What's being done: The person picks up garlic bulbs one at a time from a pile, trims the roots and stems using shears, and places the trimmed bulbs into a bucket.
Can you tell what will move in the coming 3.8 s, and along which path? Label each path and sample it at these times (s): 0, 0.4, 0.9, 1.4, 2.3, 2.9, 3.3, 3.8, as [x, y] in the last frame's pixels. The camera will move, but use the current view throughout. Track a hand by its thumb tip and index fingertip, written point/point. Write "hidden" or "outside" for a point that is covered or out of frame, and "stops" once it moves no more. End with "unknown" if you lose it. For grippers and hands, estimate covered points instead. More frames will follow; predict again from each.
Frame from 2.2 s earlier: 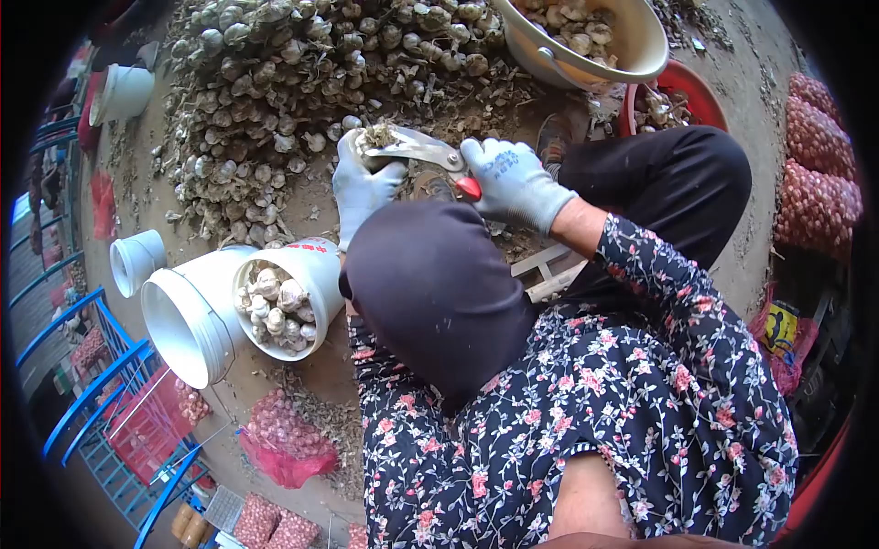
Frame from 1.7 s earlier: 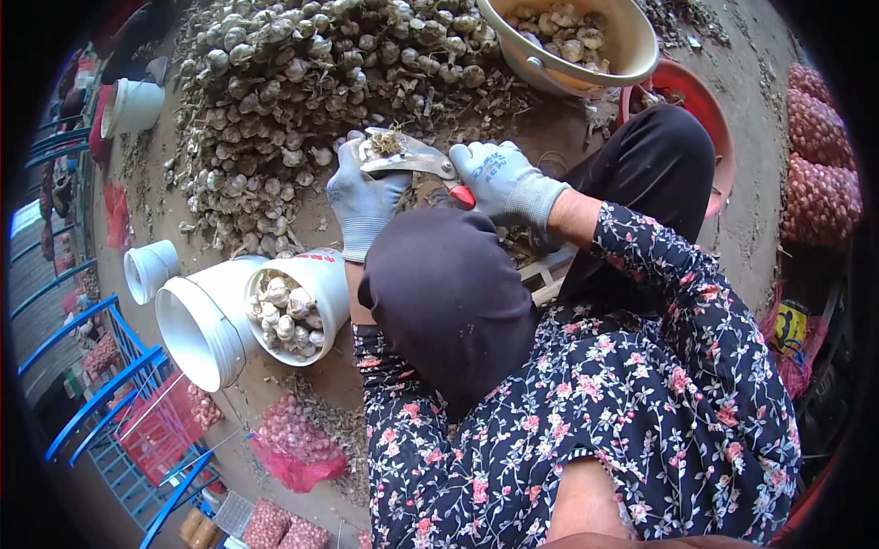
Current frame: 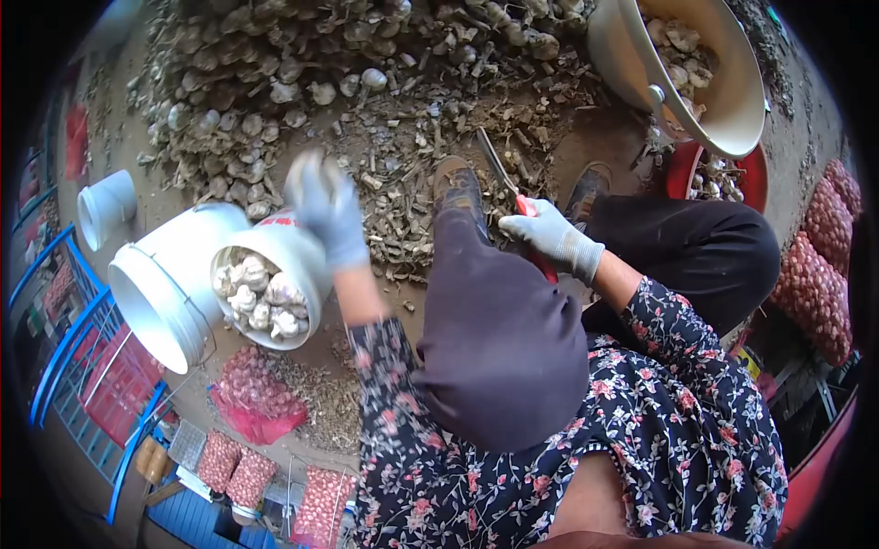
red-handled metal shears: [514, 189] [511, 188] [500, 174] [500, 178] [505, 197] [522, 199] [504, 177] [521, 204]
garlic bulb: [374, 80] [387, 98] [435, 144] [456, 151] [445, 159] [418, 153] [403, 150] [450, 192]
garlic bulb: [323, 93] [323, 93] [323, 93] [323, 93] [323, 93] [353, 88] [417, 137] [429, 150]
left hand: [325, 166]/[318, 155] [401, 105]/[379, 84] [446, 152]/[414, 121] [468, 164]/[437, 132] [447, 165]/[439, 140] [355, 86]/[342, 97] [427, 142]/[406, 128] [438, 168]/[430, 135]
right hand: [501, 226]/[512, 231] [511, 216]/[523, 204] [506, 207]/[526, 180] [502, 211]/[521, 183] [503, 231]/[515, 214] [515, 225]/[534, 223] [504, 206]/[520, 191] [521, 235]/[535, 218]

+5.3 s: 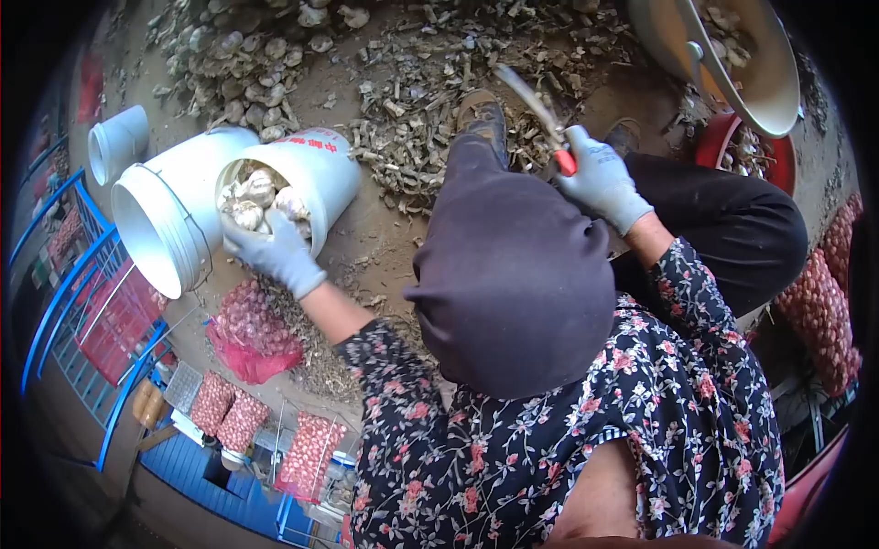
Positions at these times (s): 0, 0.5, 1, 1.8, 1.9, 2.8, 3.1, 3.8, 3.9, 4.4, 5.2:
red-handled metal shears: [552, 130] [552, 137] [535, 114] [544, 118] [538, 117] [570, 122] [545, 131] [531, 116] [521, 111] [534, 113] [533, 97]
garlic bulb: hidden [355, 10] [455, 66] [488, 66] [484, 77] [371, 112] [235, 195] hidden hidden hidden hidden
garlic bulb: hidden hidden hidden hidden hidden hidden hidden [343, 42] [370, 50] [442, 57] [453, 51]
left hand: [268, 210]/[231, 203] [374, 8]/[341, 8] [467, 77]/[452, 59] [488, 89]/[475, 42] [493, 104]/[482, 55] [394, 104]/[367, 97] [233, 191]/[217, 197] [358, 39]/[334, 34] [393, 53]/[365, 40] [451, 74]/[429, 33] [478, 69]/[452, 26]
right hand: [555, 161]/[570, 147] [547, 163]/[567, 150] [540, 145]/[554, 134] [554, 155]/[567, 123] [541, 152]/[564, 124] [560, 147]/[574, 134] [548, 164]/[563, 148] [530, 142]/[548, 136] [522, 142]/[538, 127] [531, 149]/[539, 139] [543, 135]/[560, 109]

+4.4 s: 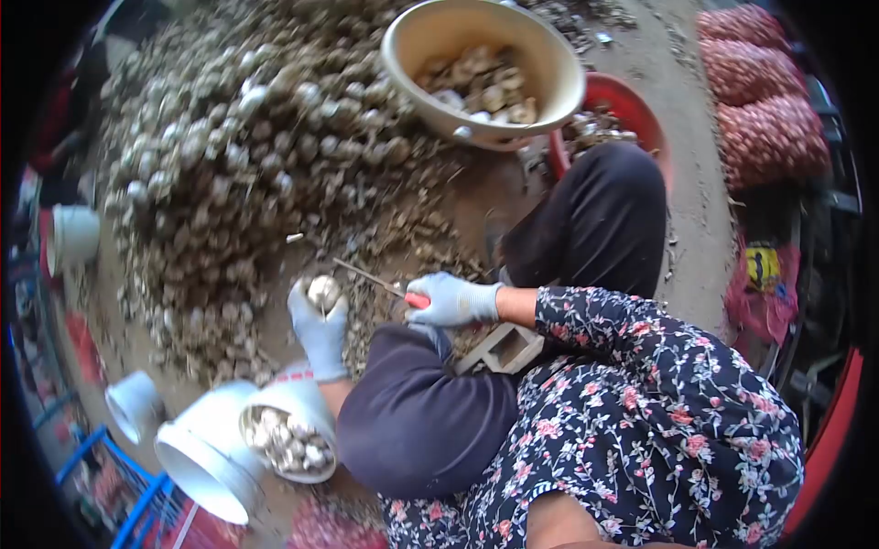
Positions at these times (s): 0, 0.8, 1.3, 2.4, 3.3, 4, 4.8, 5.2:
red-handled metal shears: [398, 292] [389, 283] [388, 290] [425, 263] [410, 291] [389, 305] [406, 301] [369, 326]
garlic bulb: [324, 291] [322, 290] [328, 293] [259, 415] hidden hidden hidden hidden
garlic bulb: hidden hidden hidden hidden [297, 343] [326, 321] hidden hidden
garlic bulb: hidden hidden hidden hidden hidden hidden [265, 418] [306, 361]
left hand: [337, 298]/[305, 280] [343, 291]/[311, 271] [348, 298]/[302, 278] [264, 400]/[239, 404] [310, 339]/[295, 330] [339, 324]/[316, 310] [282, 403]/[262, 403] [324, 362]/[294, 355]
right hand: [409, 321]/[417, 304] [412, 303]/[412, 276] [409, 309]/[411, 282] [435, 288]/[445, 271] [424, 312]/[429, 292] [410, 328]/[415, 304] [416, 325]/[425, 308] [390, 342]/[380, 307]

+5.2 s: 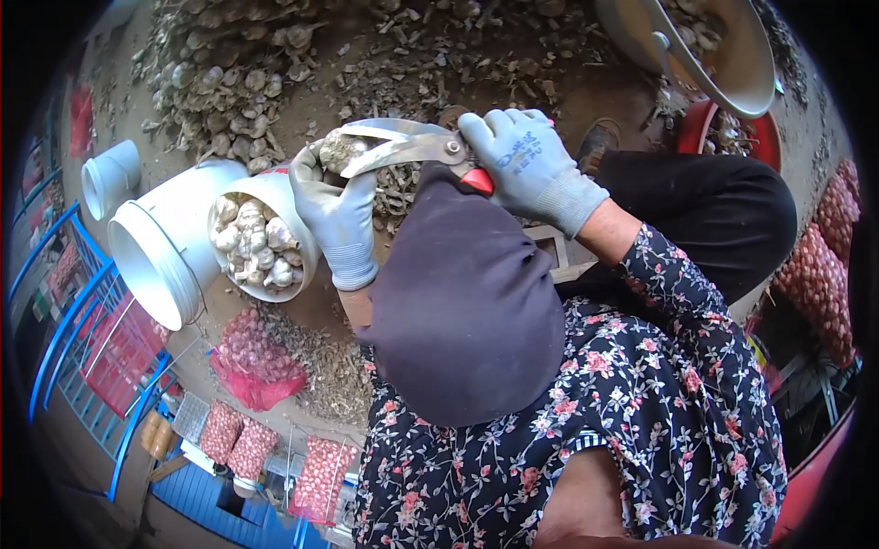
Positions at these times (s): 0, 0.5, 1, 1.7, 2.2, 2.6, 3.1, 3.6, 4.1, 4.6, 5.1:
red-handled metal shears: [448, 147] [476, 154] [496, 144] [469, 105] [510, 139] [497, 123] [501, 132] [503, 130] [520, 125] [512, 141] [507, 132]
garlic bulb: [342, 152] [262, 199] hidden hidden hidden hidden hidden hidden hidden hidden hidden
garlic bulb: hidden hidden hidden [385, 79] [418, 76] [419, 91] [429, 107] [432, 117] [255, 292] hidden hidden
left hand: [367, 163]/[329, 140] [278, 193]/[250, 191] [267, 88]/[236, 70] [409, 87]/[377, 65] [413, 99]/[393, 53] [440, 115]/[412, 63] [467, 134]/[404, 59] [452, 128]/[433, 96] [261, 267]/[252, 279] [252, 136]/[240, 134] [314, 53]/[297, 44]
right hand: [463, 179]/[474, 132] [487, 191]/[505, 162] [506, 180]/[521, 161] [476, 135]/[493, 115] [511, 175]/[529, 152] [505, 159]/[524, 126] [514, 170]/[526, 127] [525, 166]/[534, 139] [521, 152]/[529, 130] [517, 173]/[529, 152] [504, 156]/[520, 139]

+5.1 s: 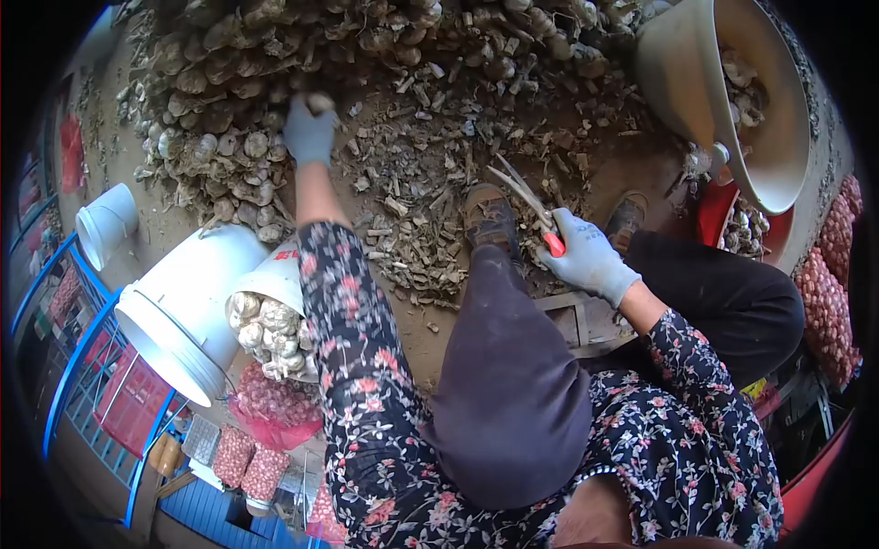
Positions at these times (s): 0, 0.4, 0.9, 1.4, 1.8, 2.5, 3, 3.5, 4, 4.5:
red-handled metal shears: [544, 220] [458, 163] [459, 178] [498, 200] [466, 211] [482, 193] [498, 192] [484, 188] [491, 189] [508, 185]
garlic bulb: [319, 104] [361, 148] [384, 173] [364, 180] [398, 178] [420, 185] hidden hidden hidden [431, 249]
garlic bulb: hidden hidden [382, 131] [382, 131] [382, 131] [382, 131] [377, 113] [410, 178] [423, 192] [434, 212]
left hand: [328, 109]/[308, 97] [387, 159]/[360, 132] [412, 189]/[395, 155] [383, 186]/[377, 162] [416, 184]/[391, 155] [445, 187]/[414, 166] [390, 136]/[366, 116] [428, 191]/[400, 151] [439, 206]/[418, 165] [442, 228]/[433, 177]
right hand: [542, 247]/[556, 225] [478, 196]/[486, 166] [487, 211]/[486, 175] [504, 238]/[517, 217] [469, 252]/[484, 249] [501, 228]/[512, 198] [502, 223]/[519, 207] [501, 219]/[510, 186] [510, 227]/[521, 200] [540, 206]/[529, 167]

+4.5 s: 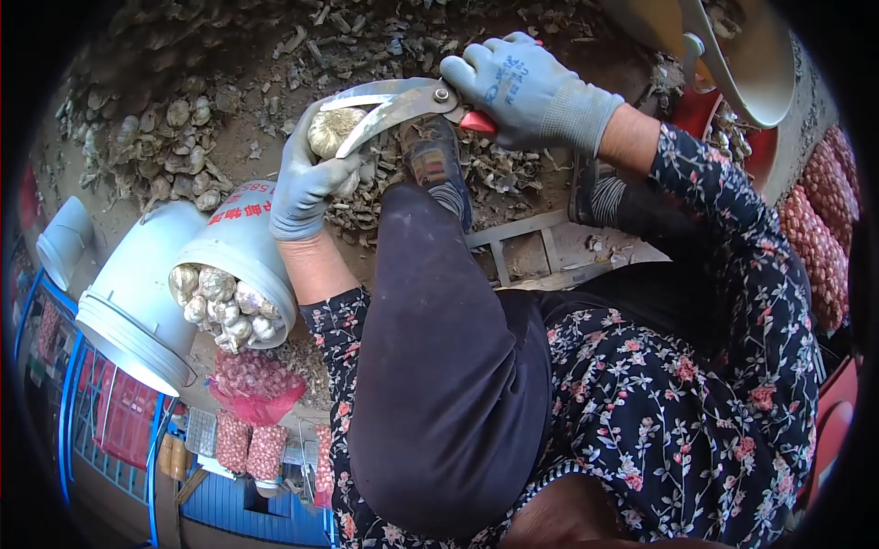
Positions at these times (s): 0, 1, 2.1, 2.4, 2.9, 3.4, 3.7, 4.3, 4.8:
red-handled metal shears: [435, 96] [454, 101] [443, 113] [432, 125] [477, 92] [608, 66] [588, 42] [570, 77] [540, 122]
garlic bulb: [349, 178] [337, 153] [202, 343] hidden hidden hidden hidden hidden hidden
garlic bulb: [336, 132] [312, 115] [187, 369] hidden hidden hidden hidden hidden hidden
left hand: [356, 152]/[345, 99] [326, 126]/[315, 90] [194, 339]/[177, 333] [198, 317]/[187, 305] [188, 286]/[170, 287] outside outside [467, 25]/[423, 8] outside
right hand: [478, 116]/[458, 72] [473, 144]/[480, 116] [439, 155]/[453, 158] [436, 172]/[449, 166] [502, 137]/[500, 117] [615, 100]/[613, 97] [596, 58]/[592, 51] [585, 108]/[590, 96] [573, 144]/[569, 122]

